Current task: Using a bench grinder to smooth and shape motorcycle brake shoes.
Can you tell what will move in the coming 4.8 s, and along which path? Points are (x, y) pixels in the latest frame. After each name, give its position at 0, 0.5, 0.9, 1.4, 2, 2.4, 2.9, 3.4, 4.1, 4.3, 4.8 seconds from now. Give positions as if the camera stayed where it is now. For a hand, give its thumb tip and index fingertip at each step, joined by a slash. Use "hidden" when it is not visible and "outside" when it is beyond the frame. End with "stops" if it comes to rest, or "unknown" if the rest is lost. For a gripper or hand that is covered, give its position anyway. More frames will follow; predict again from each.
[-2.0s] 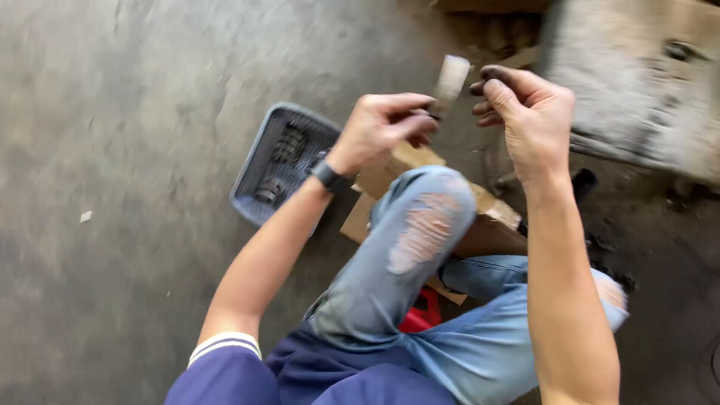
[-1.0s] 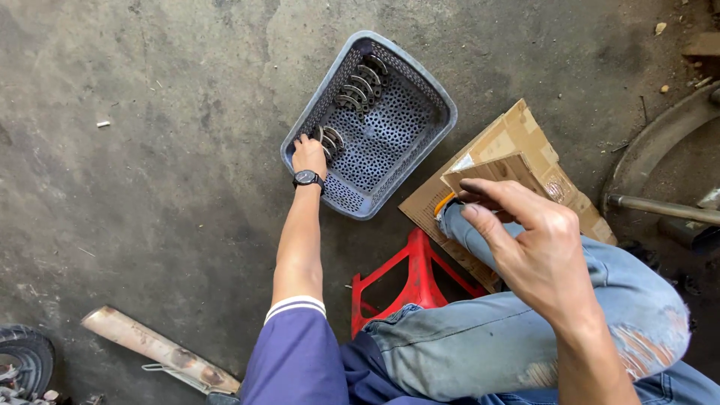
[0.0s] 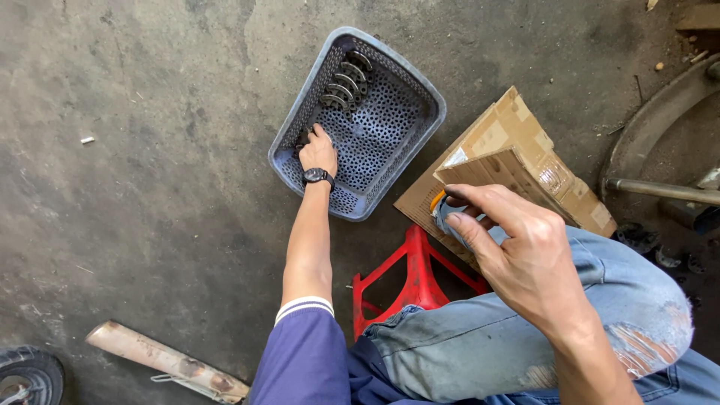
curved brake shoe with pale ground lining: (306, 138) (322, 175) stops
dark curved metal brake shoe: hidden hidden hidden hidden (585, 308) (578, 304) outside outside outside outside outside
left hand: (335, 147)/(314, 124) (401, 184)/(391, 161) (504, 166)/(508, 154) outside outside outside outside outside outside outside outside
right hand: (452, 218)/(457, 187) (468, 209)/(474, 180) outside outside (584, 302)/(585, 307) (573, 297)/(567, 307) outside outside outside outside outside

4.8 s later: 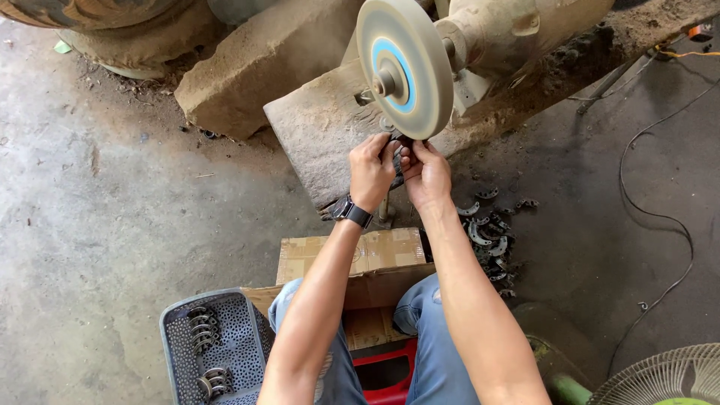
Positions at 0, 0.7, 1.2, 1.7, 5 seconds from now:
dark curved metal brake shoe: (402, 138) (396, 137) (387, 131) (397, 139) (374, 255)
left hand: (393, 143)/(392, 137) (389, 146)/(388, 138) (378, 147)/(375, 141) (395, 153)/(386, 155) (351, 277)/(351, 277)
right hand: (419, 137)/(411, 133) (414, 137)/(409, 132) (400, 133)/(394, 127) (414, 132)/(407, 125) unknown

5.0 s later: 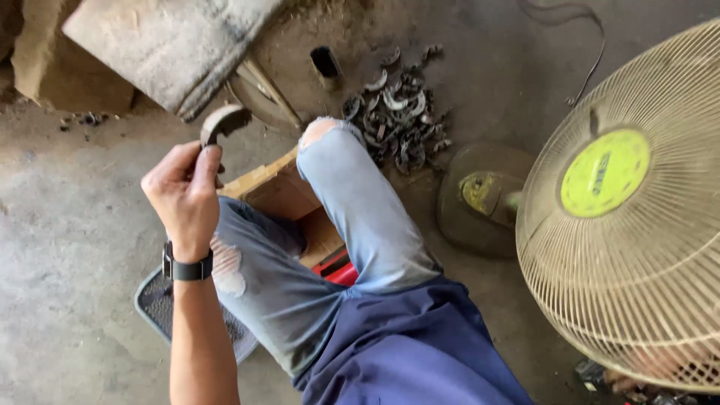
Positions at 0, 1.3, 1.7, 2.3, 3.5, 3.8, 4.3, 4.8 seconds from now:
dark curved metal brake shoe: (222, 119) (229, 125) (219, 123) (212, 116) (233, 55) (231, 54) (229, 52) (239, 50)
left hand: (210, 147)/(214, 150) (217, 152)/(219, 153) (209, 150)/(213, 149) (206, 141)/(211, 142) (232, 75)/(230, 78) (232, 75)/(232, 76) (227, 71)/(226, 75) (238, 68)/(235, 68)

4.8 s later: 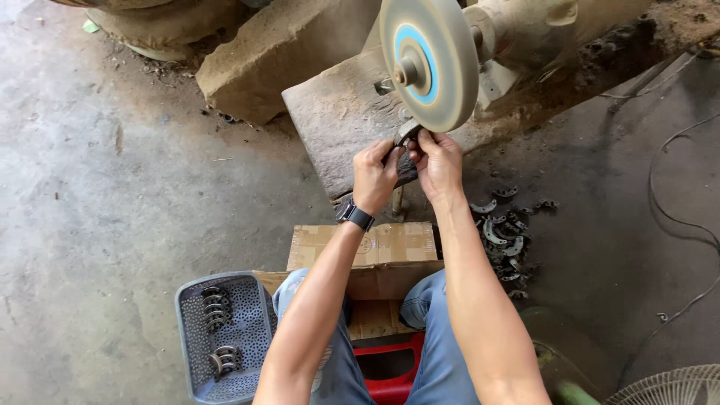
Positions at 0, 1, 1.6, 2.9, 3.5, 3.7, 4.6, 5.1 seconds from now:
dark curved metal brake shoe: (406, 132) (394, 136) (398, 134) (396, 137) (387, 134) (389, 137) (396, 133) (389, 134)
left hand: (400, 149)/(397, 147) (385, 157)/(381, 155) (393, 155)/(388, 156) (388, 152)/(384, 146) (376, 152)/(372, 146) (374, 155)/(372, 148) (386, 150)/(384, 141) (375, 149)/(371, 139)
right hand: (423, 129)/(417, 124) (407, 137)/(403, 130) (414, 131)/(408, 127) (414, 135)/(410, 128) (403, 136)/(397, 128) (403, 139)/(396, 134) (412, 136)/(406, 129) (404, 137)/(396, 131)

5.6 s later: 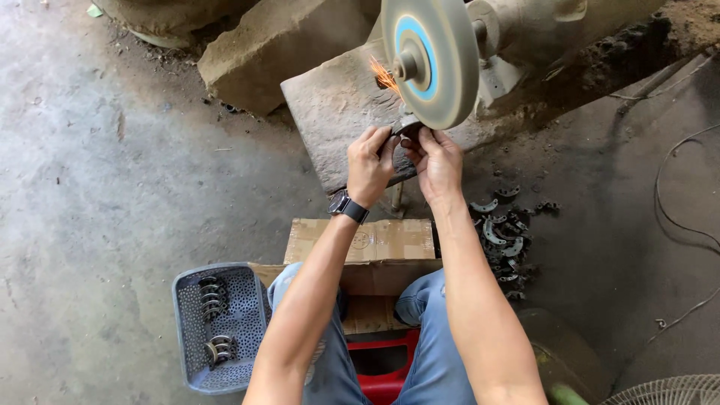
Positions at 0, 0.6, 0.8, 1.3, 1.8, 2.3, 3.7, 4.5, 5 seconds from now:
dark curved metal brake shoe: (404, 125) (404, 129) (409, 131) (424, 131) (441, 132) (439, 130) (420, 130) (406, 127) (416, 129)
left hand: (396, 139)/(393, 129) (387, 143)/(387, 131) (400, 143)/(397, 133) (420, 135)/(418, 130) (434, 133)/(434, 127) (436, 137)/(433, 130) (414, 139)/(412, 131) (401, 137)/(398, 127) (406, 139)/(404, 127)
right hand: (425, 128)/(417, 121) (420, 133)/(412, 126) (429, 133)/(423, 126) (449, 129)/(444, 122) (463, 125)/(460, 118) (465, 126)/(461, 118) (443, 133)/(435, 127) (430, 129)/(422, 123) (435, 131)/(429, 125)

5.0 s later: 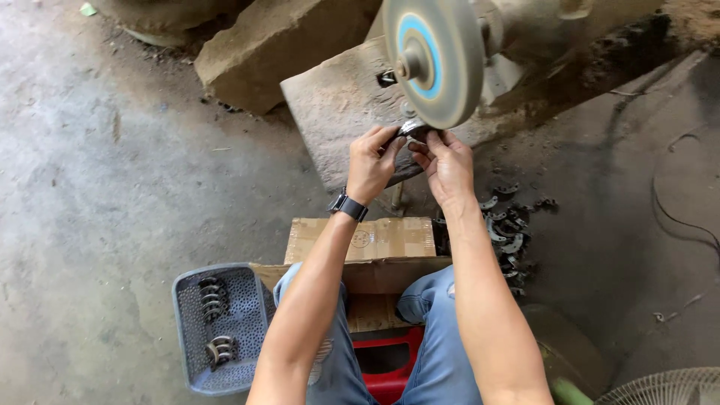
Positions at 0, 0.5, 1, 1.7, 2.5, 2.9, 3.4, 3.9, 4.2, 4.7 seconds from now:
dark curved metal brake shoe: (412, 128) (396, 121) (413, 126) (400, 124) (402, 124) (396, 126) (391, 126) (406, 128) (429, 137) (424, 131)
left hand: (402, 139)/(400, 127) (384, 139)/(381, 129) (403, 141)/(400, 133) (394, 144)/(389, 139) (392, 144)/(388, 137) (384, 146)/(381, 137) (379, 146)/(376, 136) (392, 149)/(387, 138) (414, 143)/(411, 139) (411, 143)/(413, 144)
right hand: (431, 131)/(425, 124) (415, 124)/(408, 117) (434, 127)/(428, 120) (421, 122)/(416, 117) (419, 124)/(413, 117) (413, 129)/(408, 121) (409, 128)/(402, 123) (422, 132)/(415, 124) (446, 143)/(434, 142) (445, 133)/(435, 133)

